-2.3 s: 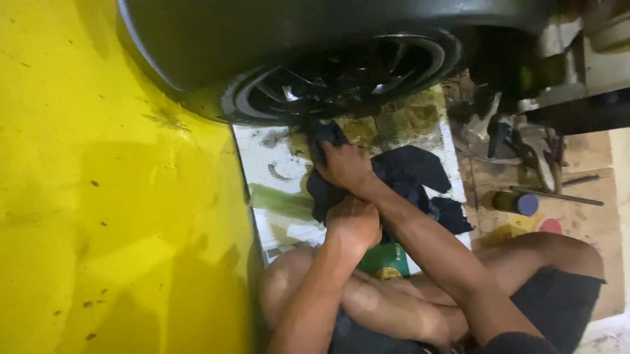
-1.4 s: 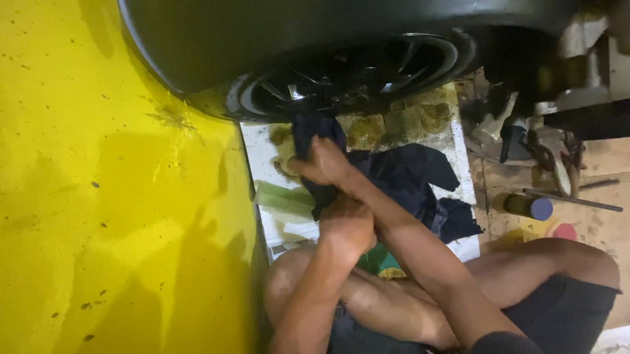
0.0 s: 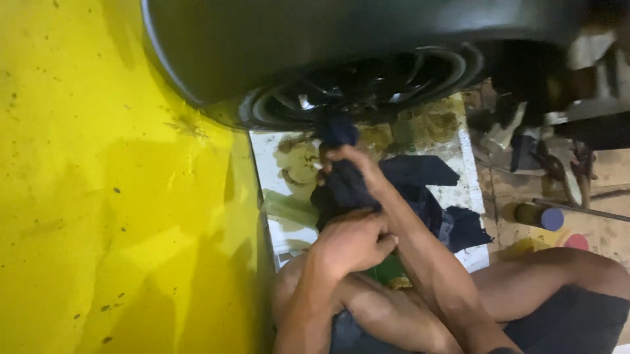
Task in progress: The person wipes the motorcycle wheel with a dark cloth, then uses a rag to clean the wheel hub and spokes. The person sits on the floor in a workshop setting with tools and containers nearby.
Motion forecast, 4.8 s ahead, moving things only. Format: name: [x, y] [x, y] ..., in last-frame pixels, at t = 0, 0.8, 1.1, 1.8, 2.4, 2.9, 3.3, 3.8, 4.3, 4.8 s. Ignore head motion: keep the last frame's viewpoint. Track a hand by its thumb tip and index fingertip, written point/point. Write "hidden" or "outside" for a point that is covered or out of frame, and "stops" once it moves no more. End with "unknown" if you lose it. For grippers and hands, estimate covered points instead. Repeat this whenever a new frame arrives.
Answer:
dark navy cloth: [356, 187] [360, 197] [351, 192] [376, 190] [366, 208] [346, 201] [376, 185] [344, 199] [353, 195] [375, 184]
left hand: [394, 238]/[379, 244] [390, 239]/[376, 227] [380, 235]/[369, 223] [348, 236]/[341, 230] [381, 246]/[366, 241] [375, 242]/[367, 227] [369, 240]/[359, 229] [376, 224]/[365, 216] [385, 234]/[371, 226] [386, 244]/[370, 223]
right hand: [310, 132]/[307, 132] [320, 163]/[321, 130] [305, 157]/[310, 127] [276, 159]/[300, 137] [316, 176]/[322, 147] [308, 159]/[313, 151] [277, 137]/[285, 113] [291, 143]/[296, 127] [306, 156]/[330, 148] [264, 148]/[282, 133]

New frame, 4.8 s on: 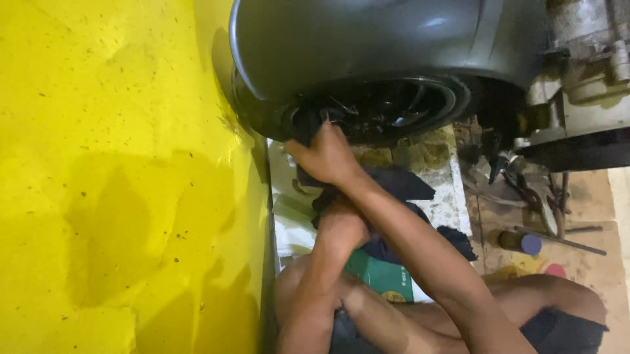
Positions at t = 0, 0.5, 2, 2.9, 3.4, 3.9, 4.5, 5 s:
dark navy cloth: [379, 192] [338, 192] [358, 186] [336, 180] [337, 195] [349, 198] [350, 197] [356, 180]
left hand: [384, 248]/[371, 230] [368, 250]/[350, 246] [362, 242]/[350, 238] [347, 235]/[336, 222] [356, 244]/[346, 232] [375, 244]/[364, 228] [383, 241]/[370, 230] [344, 218]/[341, 210]
right hand: [289, 149]/[303, 140] [322, 154]/[310, 154] [278, 153]/[280, 172] [323, 147]/[319, 159] [316, 154]/[316, 141] [339, 167]/[348, 155] [322, 143]/[348, 124] [288, 115]/[299, 97]

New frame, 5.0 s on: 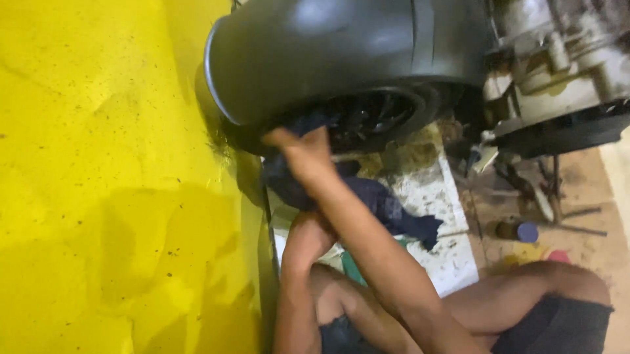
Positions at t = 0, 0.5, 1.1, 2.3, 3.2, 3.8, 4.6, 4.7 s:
dark navy cloth: [340, 187] [320, 177] [341, 177] [335, 196] [328, 203] [330, 205] [345, 191] [347, 186]
left hand: [334, 224]/[332, 217] [350, 220]/[341, 221] [356, 228]/[348, 235] [376, 251]/[365, 236] [377, 251]/[367, 234] [378, 250]/[366, 235] [381, 246]/[372, 233] [382, 237]/[368, 226]
right hand: [266, 134]/[276, 117] [320, 124]/[324, 130] [351, 133]/[348, 136] [326, 165]/[344, 133] [324, 163]/[323, 153] [315, 160]/[313, 139] [334, 140]/[344, 112] [329, 132]/[335, 108]

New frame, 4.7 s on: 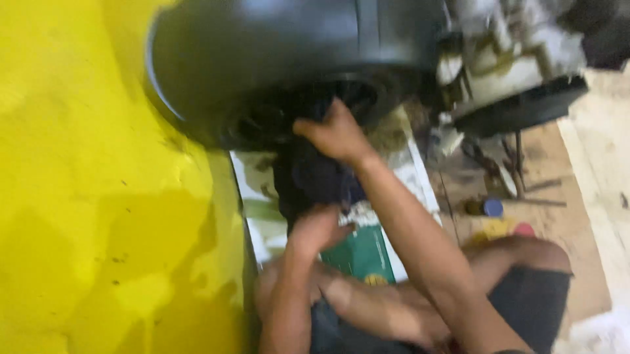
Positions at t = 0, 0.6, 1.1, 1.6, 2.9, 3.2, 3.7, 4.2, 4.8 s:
dark navy cloth: [315, 179] [318, 189] [333, 193] [331, 203] [337, 203] [321, 217] [338, 235] [359, 206] [347, 199]
left hand: [354, 227]/[341, 216] [359, 237]/[349, 225] [361, 246]/[348, 224] [317, 178]/[308, 180] [293, 188]/[299, 169] [263, 204]/[275, 191] [269, 206]/[282, 215] [348, 179]/[345, 162] [318, 180]/[330, 180]
right hand: [291, 126]/[296, 100] [313, 155]/[333, 118] [363, 198]/[353, 187] [340, 207]/[346, 205] [386, 183]/[375, 190] [356, 215]/[348, 213] [380, 254]/[413, 260] [337, 189]/[349, 170] [317, 153]/[336, 164]

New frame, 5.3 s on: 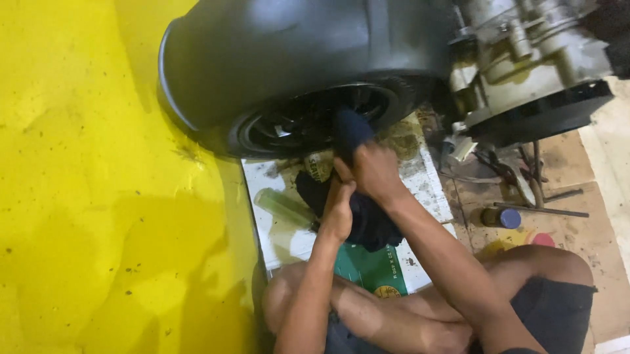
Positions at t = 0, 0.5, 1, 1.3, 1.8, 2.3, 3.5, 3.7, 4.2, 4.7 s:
dark navy cloth: [359, 202] [352, 205] [360, 208] [359, 200] [344, 187] [353, 182] [362, 183] [367, 181] [356, 197] [351, 185]
left hand: [358, 175]/[346, 149] [344, 208]/[350, 195] [367, 189]/[366, 177] [352, 187]/[334, 169] [326, 202]/[318, 159] [335, 195]/[321, 155] [362, 183]/[330, 152] [360, 203]/[348, 168] [314, 206]/[308, 175] [353, 196]/[341, 165]
right hand: [337, 168]/[361, 165] [322, 175]/[341, 169] [352, 169]/[358, 177] [313, 158]/[329, 136] [295, 115]/[310, 112] [298, 127]/[313, 121] [330, 121]/[341, 115] [346, 142]/[349, 123] [280, 145]/[322, 135] [334, 137]/[346, 122]

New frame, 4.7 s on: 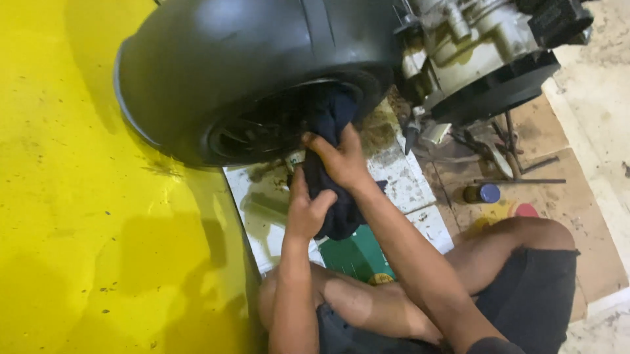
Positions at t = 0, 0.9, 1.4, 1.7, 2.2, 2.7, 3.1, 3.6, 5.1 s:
dark navy cloth: [330, 182] [355, 193] [354, 186] [356, 194] [345, 179] [353, 192] [352, 202] [352, 202] [324, 172]
left hand: [333, 192]/[318, 164] [353, 181]/[339, 167] [355, 186]/[342, 174] [363, 200]/[349, 188] [348, 174]/[325, 155] [355, 187]/[331, 177] [362, 203]/[344, 196] [352, 201]/[334, 188] [301, 167]/[292, 160]
right hand: [306, 137]/[317, 122] [333, 140]/[348, 128] [326, 142]/[343, 108] [335, 159]/[347, 138] [314, 134]/[317, 130] [323, 147]/[337, 130] [340, 174]/[351, 158] [324, 169]/[333, 148] [309, 157]/[316, 147]

